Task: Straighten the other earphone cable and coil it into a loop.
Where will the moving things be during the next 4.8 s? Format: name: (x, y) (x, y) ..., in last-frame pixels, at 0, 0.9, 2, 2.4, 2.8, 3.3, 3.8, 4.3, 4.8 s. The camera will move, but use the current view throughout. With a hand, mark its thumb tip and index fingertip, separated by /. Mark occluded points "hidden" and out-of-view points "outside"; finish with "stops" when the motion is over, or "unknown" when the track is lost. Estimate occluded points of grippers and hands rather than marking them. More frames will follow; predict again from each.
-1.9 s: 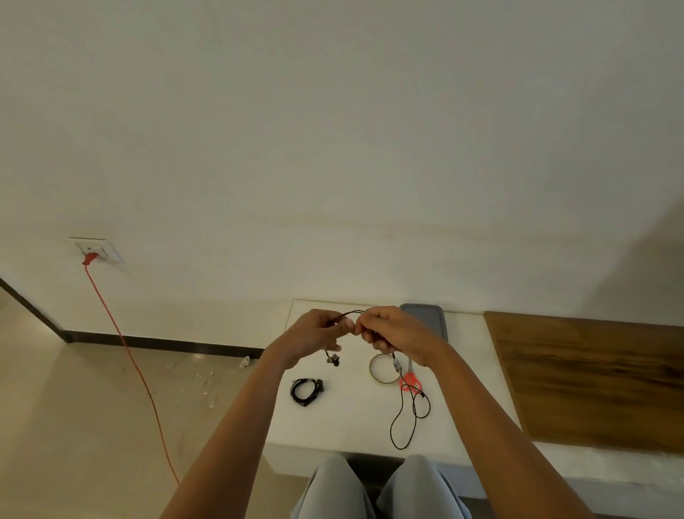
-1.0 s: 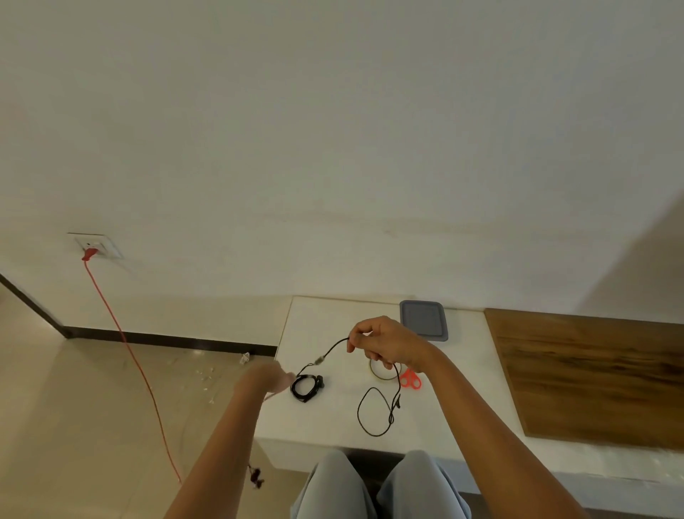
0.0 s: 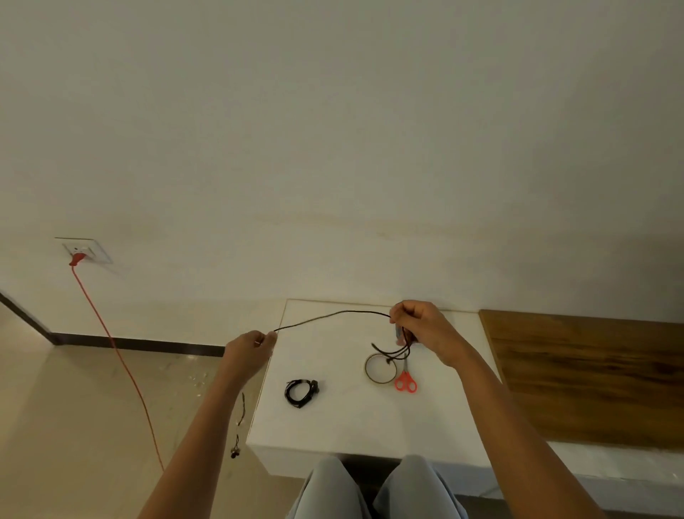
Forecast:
black wired earphones: (333, 314) (349, 327) (341, 347) (351, 329) (359, 346) (370, 339) (364, 367) (376, 389) (379, 374)
left hand: (278, 331)/(275, 347) (332, 306)/(332, 321) (326, 330)/(324, 350) (340, 285)/(344, 292) (364, 291)/(367, 309) (363, 309)/(373, 321) (353, 272)/(369, 277) (370, 289)/(379, 303) (366, 306)/(375, 314)
right hand: (390, 315)/(386, 323) (375, 320)/(379, 314) (386, 305)/(379, 301) (394, 293)/(389, 286) (398, 299)/(380, 297) (405, 303)/(397, 299) (362, 324)/(355, 338) (376, 349)/(375, 364) (375, 308)/(371, 310)

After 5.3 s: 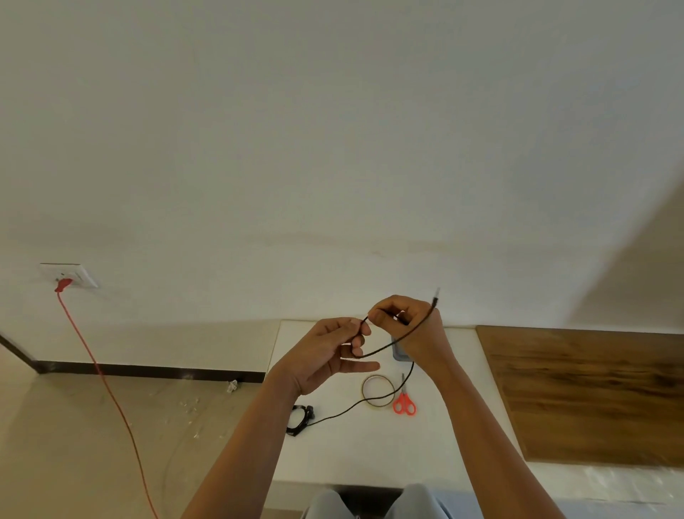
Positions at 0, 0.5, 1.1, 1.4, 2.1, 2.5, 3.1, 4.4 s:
black wired earphones: (374, 398) (373, 397) (376, 424) (383, 435) (377, 421) (350, 351) (338, 315) (340, 324)
left hand: (361, 322)/(372, 337) (344, 320)/(355, 325) (328, 301)/(347, 288) (324, 289)/(346, 292) (342, 303)/(361, 304) (351, 330)/(367, 350) (333, 296)/(349, 299) (342, 307)/(360, 318)
right hand: (371, 314)/(370, 317) (395, 301)/(393, 307) (364, 337)/(358, 344) (381, 335)/(377, 343) (357, 355)/(355, 363) (357, 321)/(359, 322) (351, 360)/(344, 379) (345, 359)/(351, 386)

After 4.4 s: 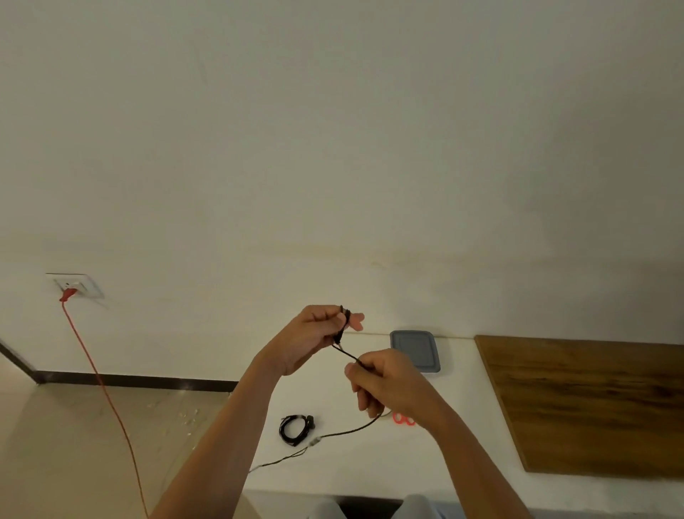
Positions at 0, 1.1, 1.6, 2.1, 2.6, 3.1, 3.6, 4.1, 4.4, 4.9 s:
black wired earphones: (341, 332) (344, 320) (358, 349) (339, 311) (344, 351) (351, 342) (345, 339) (351, 371) (348, 378) (344, 376)
left hand: (343, 316)/(360, 326) (342, 306)/(361, 311) (361, 330)/(376, 346) (336, 296)/(354, 299) (347, 340)/(362, 349) (349, 323)/(365, 332) (342, 323)/(363, 327) (357, 348)/(371, 355) (352, 362)/(369, 371) (348, 353)/(366, 367)
right hand: (346, 366)/(352, 393) (356, 345)/(359, 373) (360, 301)/(361, 313) (355, 347)/(347, 376) (354, 326)/(351, 344) (359, 340)/(352, 348) (352, 368)/(349, 381) (351, 351)/(351, 344) (356, 360)/(355, 349) (355, 348)/(348, 347)

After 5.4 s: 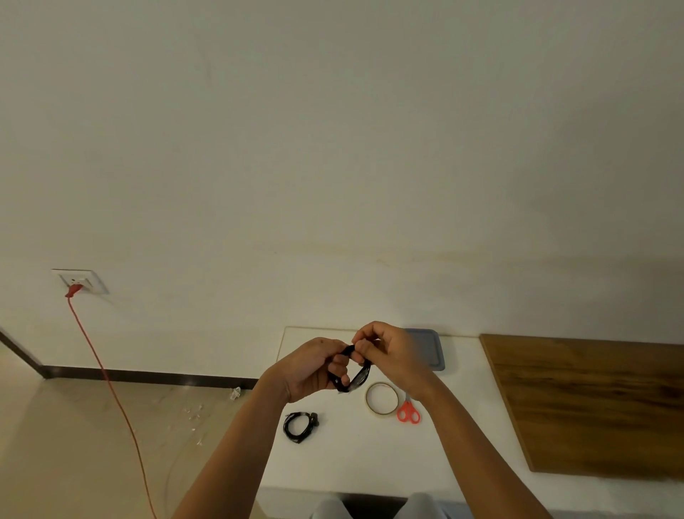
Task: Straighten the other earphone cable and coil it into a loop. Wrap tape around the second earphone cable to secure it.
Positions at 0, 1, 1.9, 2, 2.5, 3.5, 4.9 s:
black wired earphones: (352, 370) (340, 398) (344, 383) (347, 375) (348, 340) (341, 331) (353, 369)
roll of beige tape: (382, 398) (381, 395) (359, 378) (361, 372) (369, 340) (360, 326) (375, 344)
left hand: (346, 346)/(361, 360) (331, 385)/(337, 392) (352, 370)/(356, 380) (356, 360)/(363, 369) (365, 329)/(368, 333) (360, 324)/(347, 337) (372, 358)/(371, 369)
right hand: (357, 342)/(354, 343) (398, 413)/(393, 403) (364, 376)/(359, 369) (363, 375)/(355, 363) (373, 366)/(367, 340) (373, 343)/(362, 330) (396, 335)/(384, 340)

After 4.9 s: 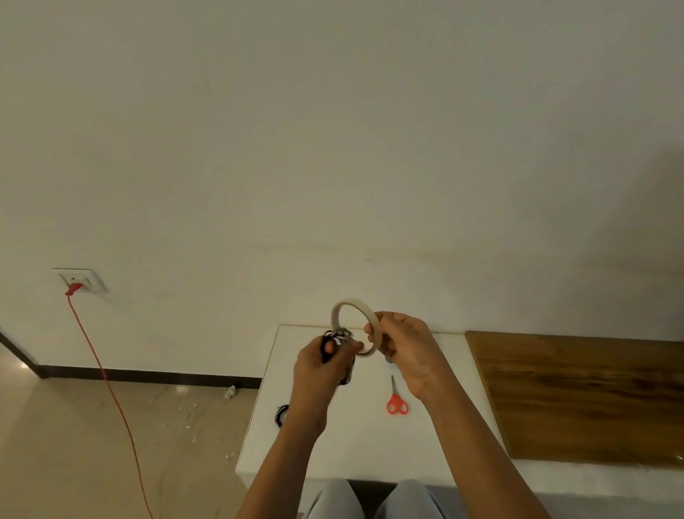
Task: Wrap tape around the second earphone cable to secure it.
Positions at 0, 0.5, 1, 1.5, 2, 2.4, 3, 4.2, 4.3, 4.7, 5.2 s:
black wired earphones: (337, 351) (338, 352) (334, 339) (336, 337) (334, 330) (333, 330) (334, 320) (336, 313) stops
roll of beige tape: (356, 327) (354, 342) (356, 339) (357, 327) (358, 328) (354, 319) (354, 314) stops
left hand: (354, 341)/(352, 351) (347, 329)/(346, 340) (360, 324)/(358, 332) (348, 308)/(355, 315) (363, 314)/(351, 331) (352, 304)/(358, 310) (356, 297)/(359, 304) (359, 294)/(366, 298) stops
right hand: (377, 321)/(365, 325) (362, 348)/(353, 341) (360, 341)/(348, 340) (365, 341)/(355, 335) (366, 325)/(356, 332) (368, 336)/(353, 329) (371, 332)/(352, 314) (362, 314)/(354, 316) (362, 313)/(353, 317) (363, 314)/(356, 317) (364, 313)/(356, 321)

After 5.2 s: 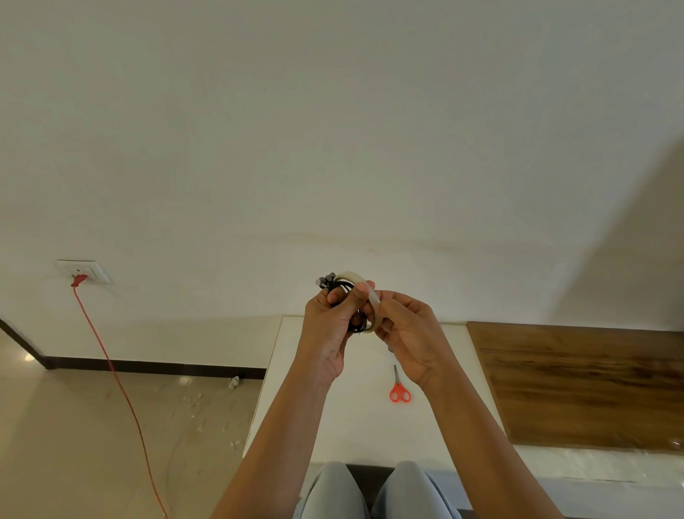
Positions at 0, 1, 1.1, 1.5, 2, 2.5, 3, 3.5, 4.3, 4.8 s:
black wired earphones: (344, 303) (342, 301) (342, 300) (342, 300) (340, 300) (339, 299) (332, 297) (334, 299) (333, 305) (327, 301)
roll of beige tape: (360, 301) (358, 301) (358, 300) (359, 300) (357, 300) (354, 300) (363, 309) (357, 336) (353, 341) (348, 340)
left hand: (368, 283)/(374, 288) (365, 281)/(372, 284) (365, 280)/(372, 285) (363, 281)/(369, 285) (363, 279)/(369, 283) (358, 277)/(368, 281) (368, 303)/(334, 313) (344, 317)/(328, 318) (351, 313)/(335, 315) (348, 314)/(336, 310)
right hand: (370, 301)/(363, 309) (368, 296)/(361, 300) (368, 292)/(360, 297) (367, 295)/(360, 300) (365, 300)/(355, 301) (365, 305)/(354, 300) (367, 297)/(361, 303) (364, 314)/(359, 321) (359, 320)/(360, 322) (363, 335)/(364, 329)

